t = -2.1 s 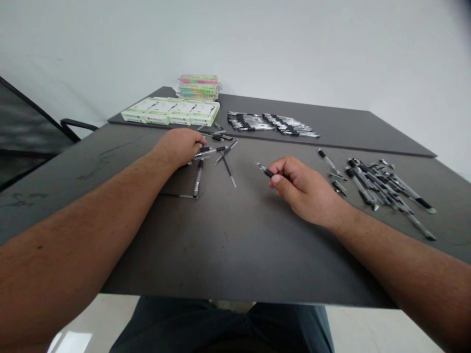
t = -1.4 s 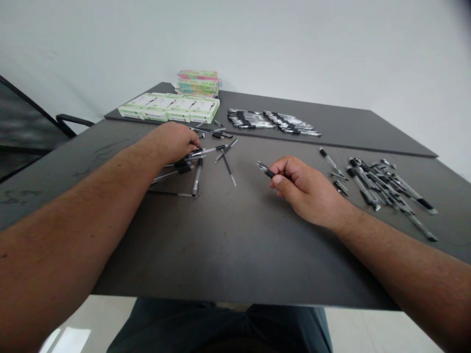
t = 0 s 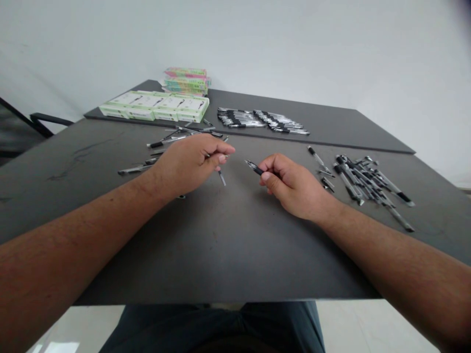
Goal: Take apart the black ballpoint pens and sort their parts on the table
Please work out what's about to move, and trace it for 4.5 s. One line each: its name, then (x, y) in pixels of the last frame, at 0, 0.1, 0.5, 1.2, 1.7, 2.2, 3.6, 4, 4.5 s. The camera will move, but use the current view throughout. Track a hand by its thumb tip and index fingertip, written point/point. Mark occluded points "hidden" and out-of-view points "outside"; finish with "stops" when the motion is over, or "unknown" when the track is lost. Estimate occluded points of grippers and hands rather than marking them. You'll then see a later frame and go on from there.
black ballpoint pen: (260, 172) (261, 172) (259, 171) (259, 172) (259, 172) (259, 173) (259, 181) stops
silver cone pen tip: hidden hidden hidden hidden hidden (233, 157) (244, 174) stops
left hand: (221, 156)/(233, 155) (221, 157)/(233, 159) (222, 158)/(232, 157) (228, 156)/(228, 156) (228, 157)/(223, 154) (235, 159)/(228, 158) (240, 174)/(240, 175) (239, 176)/(241, 177) (239, 177)/(241, 179)
right hand: (261, 177)/(261, 177) (260, 177)/(261, 177) (260, 177)/(260, 177) (260, 176)/(260, 177) (261, 176)/(259, 178) (261, 177)/(258, 177) (257, 183)/(251, 182) (255, 184)/(254, 188) (255, 186)/(257, 190)

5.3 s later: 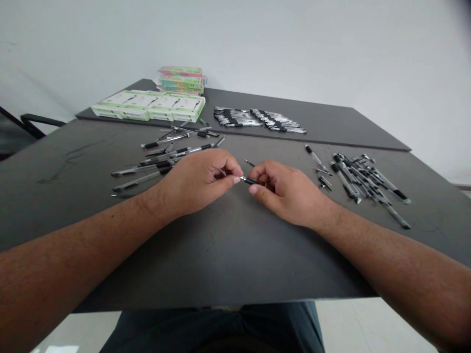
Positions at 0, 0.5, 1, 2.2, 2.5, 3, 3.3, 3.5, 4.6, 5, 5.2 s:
left hand: (235, 178)/(237, 180) (234, 177)/(237, 180) (234, 178)/(237, 181) (238, 180)/(236, 184) (233, 171)/(230, 175) (232, 171)/(232, 174) (234, 175)/(232, 180) (236, 177)/(234, 183) (239, 182)/(235, 187) (240, 184)/(236, 189) (241, 186)/(239, 190)
right hand: (251, 187)/(250, 186) (252, 185)/(252, 190) (251, 190)/(252, 189) (251, 190)/(251, 193) (255, 186)/(253, 185) (256, 181)/(259, 190) (253, 187)/(248, 185) (251, 188)/(249, 191) (252, 191)/(244, 185) (253, 190)/(245, 188) (251, 192)/(249, 191)

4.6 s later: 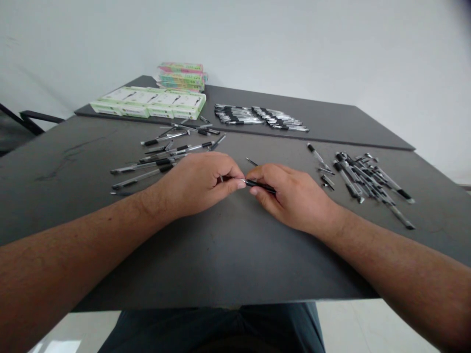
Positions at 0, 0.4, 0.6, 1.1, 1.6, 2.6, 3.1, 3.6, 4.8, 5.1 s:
black ballpoint pen: (261, 186) (262, 186) (262, 187) (262, 187) (258, 180) (261, 171) (280, 150) (279, 154) (266, 167) (262, 173)
silver cone pen tip: (244, 181) (246, 183) (247, 184) (246, 184) (239, 175) (242, 165) (263, 138) (261, 142) (247, 159) (243, 166)
left hand: (240, 181)/(236, 186) (241, 182)/(237, 187) (242, 184)/(240, 189) (238, 183)/(237, 189) (235, 173)/(230, 180) (226, 170)/(227, 171) (186, 127)/(183, 126) (138, 102)/(131, 115) (214, 141)/(205, 135) (225, 151)/(216, 147)
right hand: (253, 189)/(244, 183) (254, 188)/(246, 186) (252, 191)/(250, 189) (252, 189)/(249, 190) (255, 183)/(257, 190) (262, 175)/(260, 179) (278, 153)/(279, 159) (277, 157)/(277, 163) (266, 170)/(265, 175) (263, 175)/(260, 180)

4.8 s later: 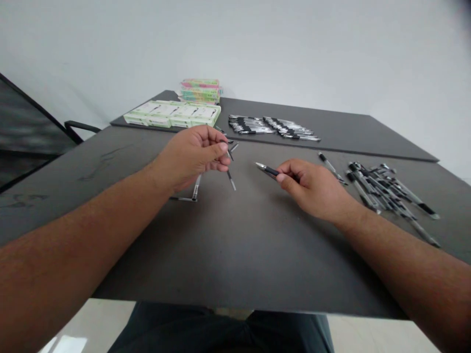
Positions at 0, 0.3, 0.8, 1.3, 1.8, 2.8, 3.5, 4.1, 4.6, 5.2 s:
black ballpoint pen: (278, 175) (275, 180) (275, 179) (275, 179) (276, 182) (298, 142) (299, 138) hidden hidden hidden
silver cone pen tip: (261, 166) (256, 172) (258, 171) (257, 173) (257, 175) hidden hidden hidden hidden hidden
left hand: (230, 149)/(223, 143) (241, 158)/(232, 155) (250, 169)/(239, 163) (258, 175)/(247, 172) (261, 177)/(246, 175) (245, 169)/(240, 173) (243, 172)/(240, 178) stops
right hand: (279, 177)/(277, 182) (275, 182)/(272, 186) (275, 182)/(272, 185) (275, 182)/(272, 186) (274, 184)/(272, 189) (300, 146)/(294, 147) (303, 139)/(300, 139) (337, 140)/(336, 142) (331, 162)/(330, 161) (337, 165)/(330, 160)

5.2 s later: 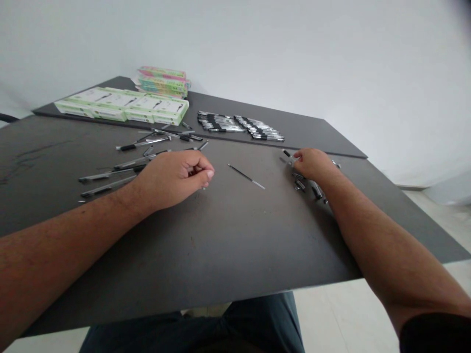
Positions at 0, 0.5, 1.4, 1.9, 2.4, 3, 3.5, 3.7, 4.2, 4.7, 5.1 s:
clear pen barrel with black grip: (293, 162) (277, 146) (258, 169) (258, 169) (257, 170) (260, 176) (261, 175) (260, 175) (261, 176) (259, 177) (255, 180)
thin black ink refill: (247, 176) (247, 176) (247, 176) (247, 176) (247, 176) (245, 179) (245, 179) (246, 179) (246, 180) (246, 180) (240, 184)
left hand: (210, 174)/(206, 178) (184, 139)/(183, 141) (144, 122)/(146, 114) (147, 133)/(153, 124) (190, 164)/(200, 162) (192, 162)/(202, 157) (192, 162)/(202, 155) (193, 163)/(202, 156) (193, 163)/(201, 158) (193, 164)/(201, 159) (202, 173)/(209, 168)
right hand: (298, 163)/(293, 159) (281, 156)/(269, 152) (254, 169)/(250, 172) (255, 170)/(251, 173) (254, 171)/(248, 173) (255, 178)/(257, 182) (256, 179)/(257, 179) (256, 178)/(259, 181) (255, 181)/(258, 182) (255, 179)/(257, 180) (250, 185)/(250, 184)

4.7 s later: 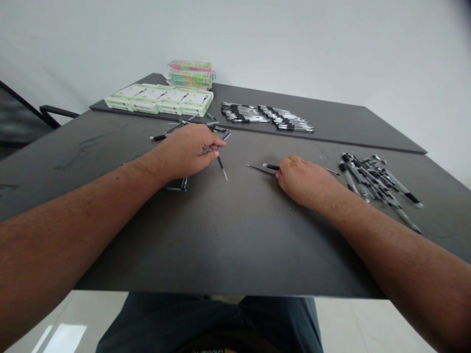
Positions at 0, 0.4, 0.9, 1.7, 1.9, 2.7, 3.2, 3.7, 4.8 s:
clear pen barrel with black grip: (283, 170) (279, 172) (276, 172) (273, 174) (281, 162) (284, 162) (283, 162) (281, 165) (272, 172)
thin black ink refill: (269, 173) (262, 176) (262, 176) (248, 171) (241, 156) (240, 148) (240, 148) hidden (251, 163)
left hand: (216, 153)/(223, 148) (225, 162)/(231, 158) (227, 166)/(232, 162) (223, 168)/(222, 170) (212, 152)/(212, 151) (210, 145)/(206, 140) (210, 145)/(204, 140) unknown
right hand: (279, 172)/(281, 173) (273, 177)/(273, 176) (271, 174)/(271, 175) (264, 178)/(261, 171) (274, 162)/(268, 162) (277, 161)/(270, 163) (277, 161)/(270, 163) (275, 164)/(266, 165) (268, 173)/(261, 174)

